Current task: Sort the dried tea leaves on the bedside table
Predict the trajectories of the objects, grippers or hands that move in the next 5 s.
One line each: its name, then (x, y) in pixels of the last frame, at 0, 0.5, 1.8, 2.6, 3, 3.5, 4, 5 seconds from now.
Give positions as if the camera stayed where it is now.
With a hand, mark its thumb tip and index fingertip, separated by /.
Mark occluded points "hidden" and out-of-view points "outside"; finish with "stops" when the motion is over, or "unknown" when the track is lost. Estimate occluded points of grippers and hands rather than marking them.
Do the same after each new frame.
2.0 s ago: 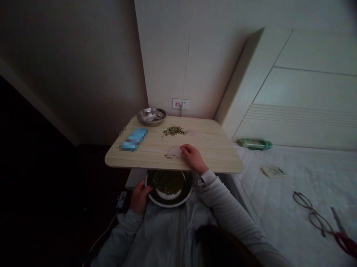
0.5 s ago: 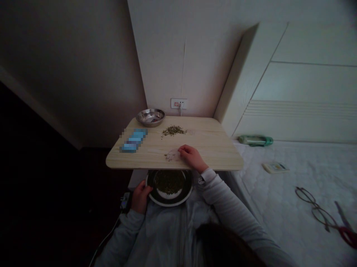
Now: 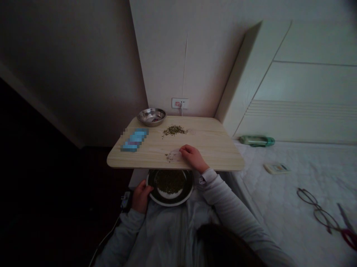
clear plastic semicircular scraper: (175, 155) (174, 156) (174, 160) (178, 154) (177, 155) (175, 158) (174, 161) (183, 144)
right hand: (182, 151)/(180, 153) (182, 152)/(180, 154) (180, 155)/(179, 158) (186, 150)/(184, 151) (185, 151)/(183, 152) (183, 153)/(181, 154) (181, 156)/(179, 158) (192, 146)/(188, 140)

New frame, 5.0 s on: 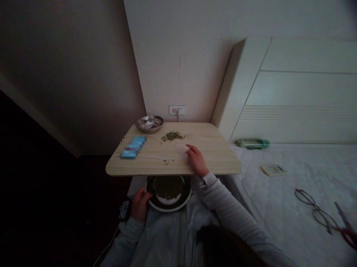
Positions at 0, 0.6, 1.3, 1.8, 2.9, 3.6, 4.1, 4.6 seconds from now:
clear plastic semicircular scraper: (181, 149) (175, 154) (172, 157) (170, 158) (171, 157) (170, 160) (164, 157) (168, 157)
right hand: (189, 151)/(186, 146) (184, 155)/(181, 149) (182, 157)/(177, 151) (180, 159)/(175, 153) (181, 158)/(176, 151) (180, 160)/(175, 154) (172, 158)/(169, 152) (177, 157)/(173, 152)

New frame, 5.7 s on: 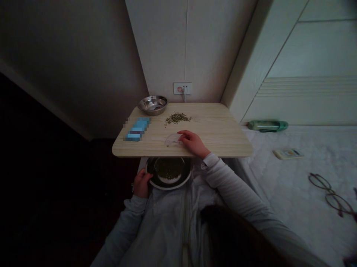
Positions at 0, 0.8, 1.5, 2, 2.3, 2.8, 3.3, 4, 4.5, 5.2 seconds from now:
clear plastic semicircular scraper: (173, 139) (172, 141) (172, 143) (172, 144) (171, 145) (171, 146) (169, 147) (175, 144) stops
right hand: (182, 139)/(178, 134) (181, 141)/(177, 135) (181, 142)/(176, 137) (180, 143)/(176, 138) (181, 143)/(176, 138) (181, 143)/(176, 139) (178, 146)/(173, 141) (184, 140)/(179, 137) (183, 141)/(179, 138) (182, 142)/(177, 139)

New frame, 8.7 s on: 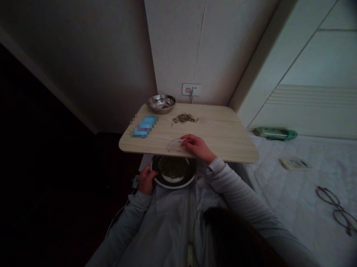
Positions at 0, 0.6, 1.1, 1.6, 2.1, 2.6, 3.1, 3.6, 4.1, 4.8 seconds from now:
clear plastic semicircular scraper: (176, 145) (175, 145) (175, 148) (174, 148) (173, 136) (177, 130) (192, 132) (187, 131) (187, 136) (185, 139)
right hand: (185, 144)/(181, 139) (185, 145)/(181, 140) (184, 146)/(180, 142) (184, 146)/(179, 141) (179, 139)/(178, 133) (182, 132)/(183, 128) (200, 133)/(199, 132) (196, 133)/(194, 129) (197, 136)/(194, 133) (195, 138)/(192, 135)

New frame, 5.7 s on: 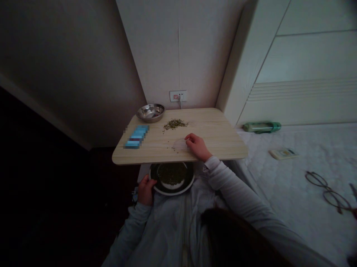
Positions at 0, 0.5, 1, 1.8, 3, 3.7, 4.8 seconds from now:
clear plastic semicircular scraper: (180, 145) (185, 147) (184, 148) (178, 146) (176, 138) (157, 138) (177, 141)
right hand: (188, 142)/(185, 141) (196, 146)/(193, 144) (194, 148)/(190, 145) (186, 146)/(183, 143) (184, 138)/(182, 136) (163, 136)/(161, 134) (185, 141)/(183, 139)

